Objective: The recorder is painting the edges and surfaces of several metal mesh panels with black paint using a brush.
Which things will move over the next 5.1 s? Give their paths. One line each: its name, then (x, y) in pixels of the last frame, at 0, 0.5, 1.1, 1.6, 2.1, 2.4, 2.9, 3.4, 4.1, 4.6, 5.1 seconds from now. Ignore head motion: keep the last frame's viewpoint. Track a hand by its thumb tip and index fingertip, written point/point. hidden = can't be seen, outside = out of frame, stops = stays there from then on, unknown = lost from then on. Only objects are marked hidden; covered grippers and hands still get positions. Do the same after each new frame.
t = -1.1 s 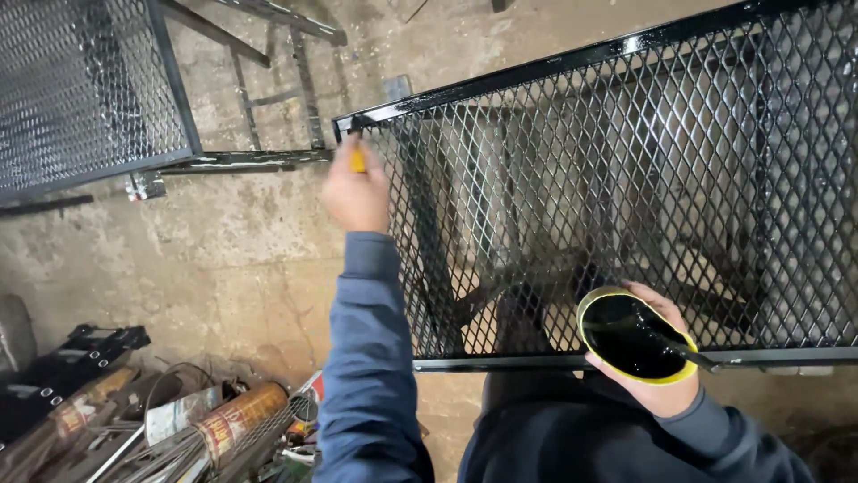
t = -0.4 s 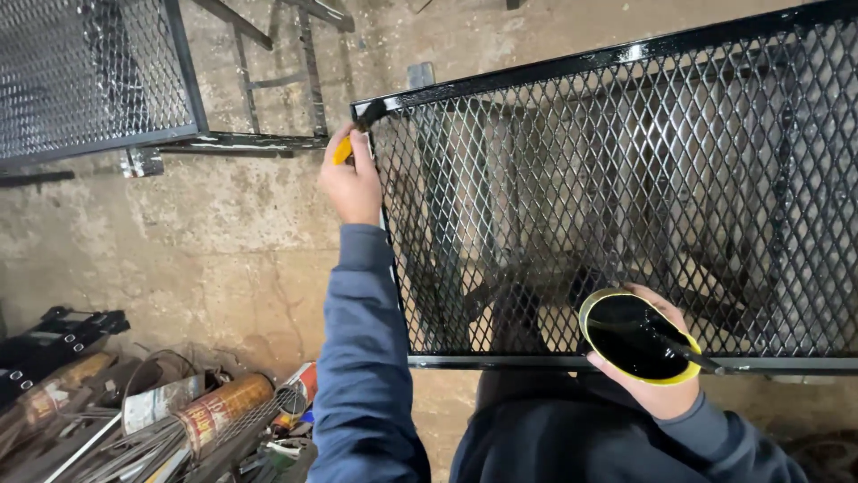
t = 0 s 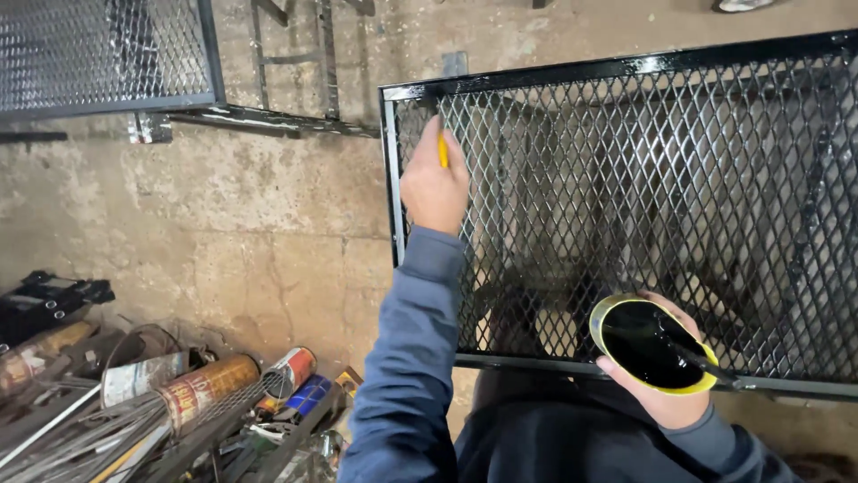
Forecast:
yellow-handled paintbrush: (438, 133) (414, 125) (411, 129) (352, 116) (374, 117) (424, 108) (362, 117) (533, 117) (428, 110) (450, 99) (400, 108)
yellow paint tub with stir stick: (652, 345) (647, 340) (642, 334) (638, 341) (630, 349) (629, 361) (622, 359) (650, 355) (651, 355) (645, 356) (638, 355)
left hand: (450, 134)/(439, 117) (420, 129)/(406, 114) (429, 132)/(414, 115) (361, 119)/(362, 106) (387, 120)/(386, 107) (422, 109)/(425, 98) (367, 115)/(366, 109) (535, 122)/(524, 109) (419, 112)/(420, 99) (435, 105)/(437, 91) (399, 112)/(401, 102)
right hand: (603, 363)/(641, 305) (598, 360)/(642, 295) (594, 355)/(633, 294) (589, 362)/(630, 299) (582, 369)/(625, 305) (578, 376)/(620, 312) (571, 375)/(613, 311) (600, 375)/(617, 337) (600, 373)/(634, 313) (596, 373)/(623, 318) (589, 371)/(621, 312)

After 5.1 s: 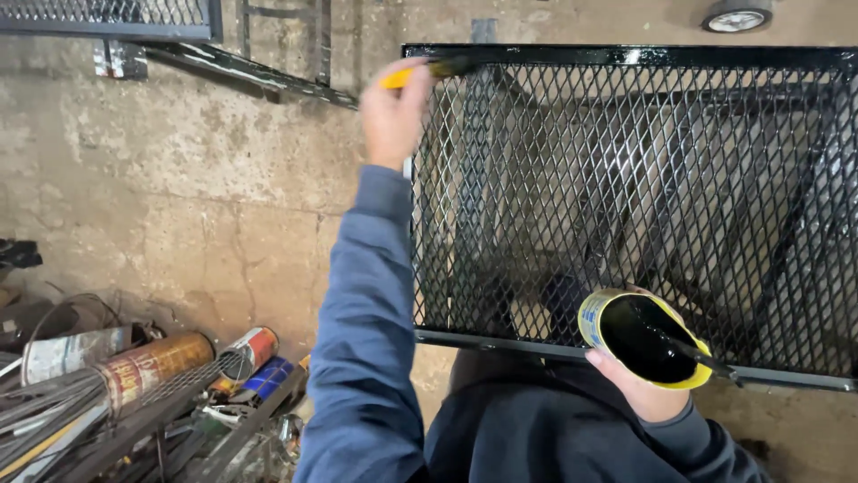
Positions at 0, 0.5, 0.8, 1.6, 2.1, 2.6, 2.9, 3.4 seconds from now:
yellow-handled paintbrush: (425, 71) (470, 90) (636, 106) (374, 209) (403, 321) (423, 349) (367, 361) outside
yellow paint tub with stir stick: (645, 339) (670, 340) (710, 355) (658, 389) (639, 447) outside (588, 474) (463, 469)
left hand: (424, 75)/(426, 65) (484, 99)/(475, 83) (640, 122)/(631, 105) (357, 213)/(365, 206) (392, 334)/(391, 318) (405, 360)/(406, 341) (349, 374)/(351, 352) outside
right hand: (594, 354)/(631, 297) (616, 354)/(662, 296) (651, 368)/(672, 334) (601, 399)/(631, 371) (592, 466)/(645, 416) outside/(619, 473) outside/(573, 444) outside/(484, 429)

